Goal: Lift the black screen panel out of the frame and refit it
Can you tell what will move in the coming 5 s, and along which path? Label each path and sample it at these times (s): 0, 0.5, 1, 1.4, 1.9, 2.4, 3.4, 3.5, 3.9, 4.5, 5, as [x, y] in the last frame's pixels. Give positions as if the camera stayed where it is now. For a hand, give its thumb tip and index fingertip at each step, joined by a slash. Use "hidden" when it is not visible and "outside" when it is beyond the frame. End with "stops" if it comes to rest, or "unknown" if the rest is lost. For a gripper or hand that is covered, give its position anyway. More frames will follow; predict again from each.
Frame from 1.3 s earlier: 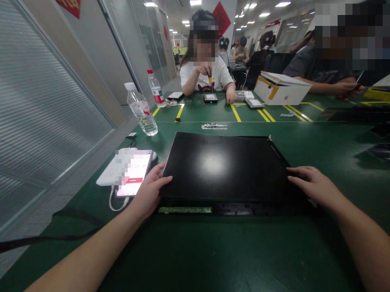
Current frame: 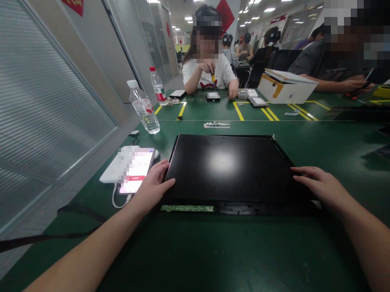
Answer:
left hand: [175, 179]/[175, 165] [175, 182]/[174, 169] [174, 182]/[174, 169] [178, 185]/[178, 168] [176, 199]/[181, 174] [176, 198]/[184, 181] [174, 196]/[186, 186] [175, 197]/[184, 181] [175, 181]/[179, 173] [163, 182]/[180, 173] [163, 183]/[180, 175]

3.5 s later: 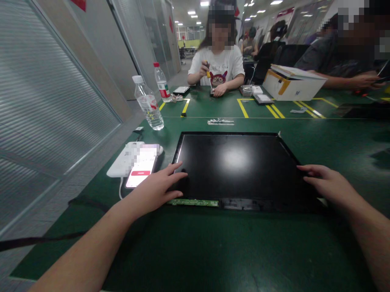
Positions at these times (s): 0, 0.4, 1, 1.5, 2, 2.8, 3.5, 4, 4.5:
left hand: [180, 192]/[188, 177] [180, 177]/[183, 169] [168, 177]/[184, 169] [168, 178]/[184, 171] [179, 179]/[185, 168] [180, 192]/[190, 182] [181, 192]/[186, 171] [170, 179]/[177, 168] [168, 177]/[179, 169]

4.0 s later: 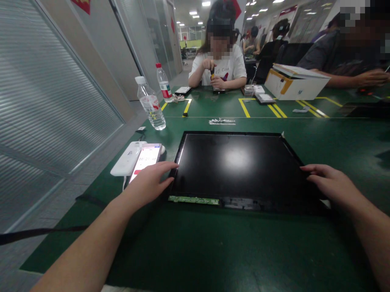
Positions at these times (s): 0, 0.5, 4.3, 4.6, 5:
left hand: [172, 177]/[179, 167] [170, 176]/[181, 168] [174, 172]/[180, 163] [173, 171]/[180, 163] [176, 167]/[177, 157]
right hand: [307, 176]/[300, 170] [306, 177]/[300, 170] [317, 182]/[296, 167] [301, 171]/[291, 162] [302, 170]/[293, 163]

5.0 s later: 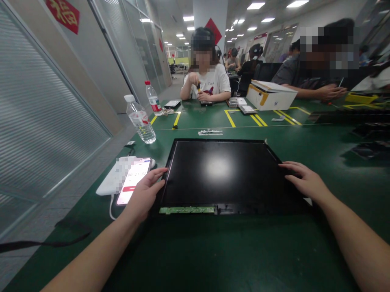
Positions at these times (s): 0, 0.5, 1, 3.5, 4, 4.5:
left hand: [167, 181]/[168, 170] [171, 185]/[167, 168] [177, 185]/[173, 170] [194, 233]/[201, 189] [192, 221]/[195, 184] [192, 221]/[195, 188]
right hand: [285, 174]/[277, 167] [282, 175]/[269, 168] [281, 177]/[265, 168] unknown

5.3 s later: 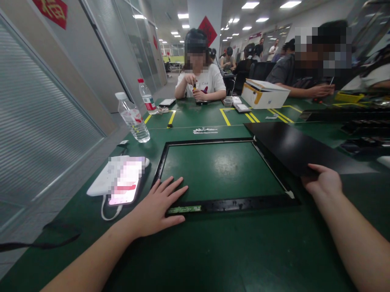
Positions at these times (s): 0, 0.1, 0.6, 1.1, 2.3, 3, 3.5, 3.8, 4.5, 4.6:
black screen panel: [299, 147] [298, 147] [298, 147] [298, 146] [247, 164] [206, 163] [212, 161] stops

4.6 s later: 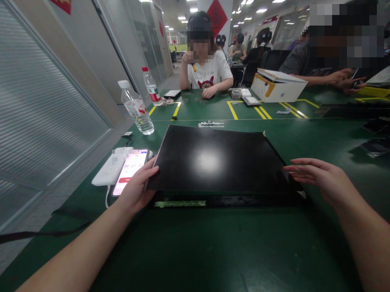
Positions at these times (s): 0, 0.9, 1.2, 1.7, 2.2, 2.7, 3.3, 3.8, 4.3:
left hand: [165, 169]/[169, 153] [167, 168]/[170, 155] [167, 169]/[169, 156] [166, 169]/[170, 155] [167, 170]/[170, 156] [167, 170]/[171, 158] [170, 173]/[167, 155] stops
right hand: [295, 166]/[291, 163] [287, 170]/[283, 167] [280, 174]/[277, 171] [291, 168]/[287, 168] [288, 172]/[281, 168] [286, 172]/[281, 170] [286, 172]/[282, 170] [291, 173]/[284, 172] [293, 174]/[285, 173]

